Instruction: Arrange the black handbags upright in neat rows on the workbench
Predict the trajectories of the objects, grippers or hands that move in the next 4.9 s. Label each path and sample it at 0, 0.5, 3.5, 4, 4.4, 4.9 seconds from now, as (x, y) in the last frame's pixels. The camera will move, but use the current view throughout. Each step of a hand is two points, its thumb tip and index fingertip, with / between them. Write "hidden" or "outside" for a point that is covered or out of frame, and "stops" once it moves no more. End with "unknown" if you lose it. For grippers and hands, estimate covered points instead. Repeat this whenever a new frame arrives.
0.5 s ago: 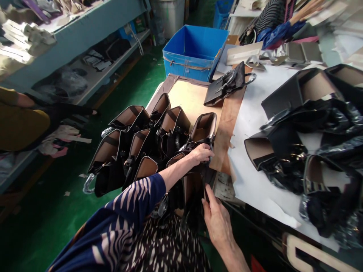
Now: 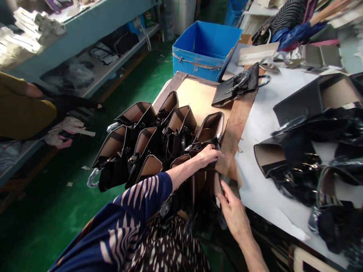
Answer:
black handbag with tan lining: (205, 196) (206, 189) hidden hidden hidden hidden
black handbag with tan lining: (237, 86) (237, 86) (224, 77) (215, 68) (194, 76) (183, 70)
left hand: (223, 156)/(219, 149) (218, 156)/(221, 156) unknown

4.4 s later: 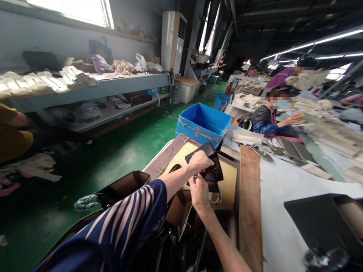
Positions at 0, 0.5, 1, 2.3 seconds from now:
black handbag with tan lining: (206, 165) (194, 154) (179, 139) (154, 157)
left hand: (213, 166)/(209, 166) (192, 150)/(191, 149) (173, 137)/(175, 136) (150, 166)/(152, 163)
right hand: (189, 173)/(190, 177) (210, 167)/(215, 164) (189, 145)/(190, 147) (154, 166)/(157, 170)

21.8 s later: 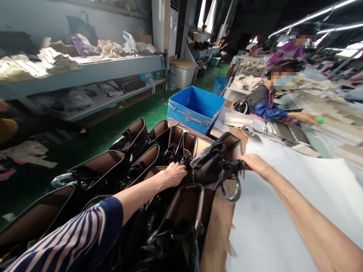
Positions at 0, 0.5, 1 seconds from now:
black handbag with tan lining: (218, 161) (219, 158) (211, 164)
right hand: (235, 155)/(238, 160) (231, 146)/(235, 151) (212, 165)/(215, 170)

